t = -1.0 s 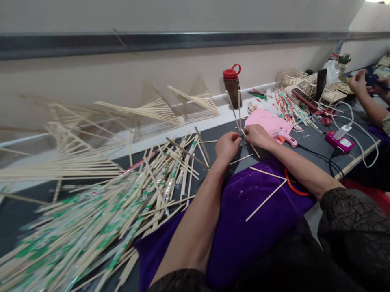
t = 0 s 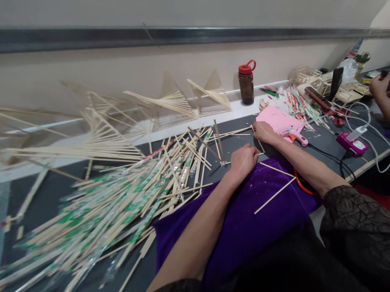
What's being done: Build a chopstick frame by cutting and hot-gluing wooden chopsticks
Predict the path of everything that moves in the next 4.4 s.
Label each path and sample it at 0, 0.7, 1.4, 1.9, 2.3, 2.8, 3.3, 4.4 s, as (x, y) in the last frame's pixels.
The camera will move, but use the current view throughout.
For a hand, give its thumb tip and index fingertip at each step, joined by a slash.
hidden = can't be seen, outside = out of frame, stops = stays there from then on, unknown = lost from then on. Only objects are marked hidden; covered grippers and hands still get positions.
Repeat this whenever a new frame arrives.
pink hot glue gun: (294, 135) (294, 135) (294, 135) (294, 135) (294, 135) (294, 135) (294, 135) (294, 120)
V-shaped glued chopstick pair: (233, 132) (235, 118) (234, 117) (244, 112) (234, 127) stops
right hand: (258, 133)/(255, 132) (256, 133)/(254, 132) (257, 133)/(254, 131) (259, 131)/(256, 129) (257, 134)/(255, 132) (256, 132)/(253, 131) (279, 121)/(278, 122) (289, 130)/(292, 129)

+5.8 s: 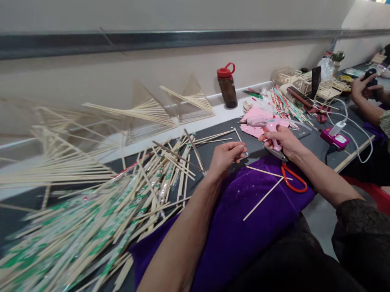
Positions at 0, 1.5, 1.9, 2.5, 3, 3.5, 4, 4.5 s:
pink hot glue gun: (269, 127) (294, 110) (283, 114) (280, 115) (275, 120) (266, 139) (261, 143) (261, 143)
left hand: (247, 146)/(245, 146) (246, 144)/(240, 149) (245, 120)/(245, 119) (244, 109)/(244, 109) (240, 125)/(239, 119) (237, 162)/(237, 160) (239, 161)/(239, 163) (239, 161)/(238, 164)
right hand: (262, 136)/(263, 133) (282, 120)/(283, 119) (274, 125)/(275, 121) (273, 126)/(274, 123) (269, 133)/(268, 130) (265, 147)/(273, 151) (263, 151)/(272, 154) (263, 151)/(273, 154)

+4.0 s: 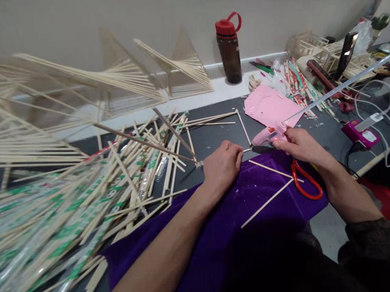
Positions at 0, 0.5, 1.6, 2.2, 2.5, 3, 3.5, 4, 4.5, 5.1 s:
pink hot glue gun: (271, 134) (271, 134) (271, 134) (272, 134) (271, 134) (272, 134) (272, 133) (274, 126) (285, 103) (284, 110)
right hand: (271, 143)/(282, 149) (271, 143)/(283, 148) (272, 142)/(285, 147) (273, 142)/(284, 148) (272, 142)/(284, 148) (272, 143)/(285, 148) (272, 142)/(284, 147) (275, 134)/(284, 140) (282, 113)/(287, 114) (283, 112)/(289, 118)

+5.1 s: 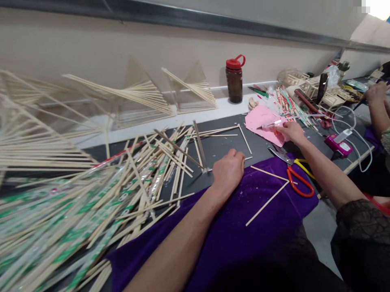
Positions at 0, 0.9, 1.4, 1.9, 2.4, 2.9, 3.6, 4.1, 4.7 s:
V-shaped glued chopstick pair: (219, 131) (219, 131) (219, 131) (219, 131) (219, 131) (219, 131) (219, 131) (219, 131) (204, 134)
right hand: (276, 127)/(282, 132) (247, 147)/(250, 146) (247, 148)/(249, 147) (248, 148)/(249, 148) (248, 148)/(249, 148) (248, 148)/(248, 147) (247, 148)/(250, 150) (242, 137)/(242, 139) (213, 130)/(214, 132)

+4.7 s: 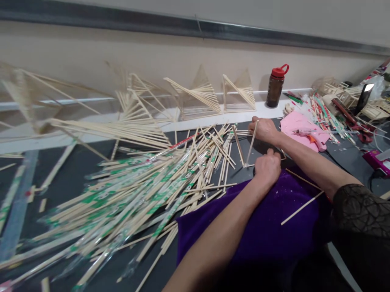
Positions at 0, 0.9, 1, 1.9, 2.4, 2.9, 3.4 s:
V-shaped glued chopstick pair: (245, 131) (271, 108) (271, 109) (276, 108) (275, 107) stops
left hand: (277, 158)/(276, 159) (269, 143)/(271, 142) (267, 139)/(268, 138) (264, 130)/(261, 132) (262, 129)/(262, 129) stops
right hand: (252, 129)/(251, 131) (272, 117)/(267, 118) stops

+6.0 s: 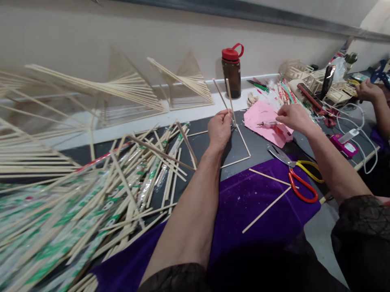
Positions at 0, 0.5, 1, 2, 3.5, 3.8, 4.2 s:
pink hot glue gun: (277, 126) (278, 126) (294, 103) (267, 95) (261, 120) stops
V-shaped glued chopstick pair: (226, 99) (238, 98) (240, 100) (252, 121) hidden hidden hidden
left hand: (228, 115)/(233, 112) (229, 119)/(232, 114) (230, 122)/(234, 115) (219, 127)/(224, 128) (227, 124)/(227, 127) stops
right hand: (278, 118)/(277, 118) (283, 132)/(285, 133) (290, 112)/(294, 118) (254, 110)/(258, 101) (253, 126)/(258, 125) stops

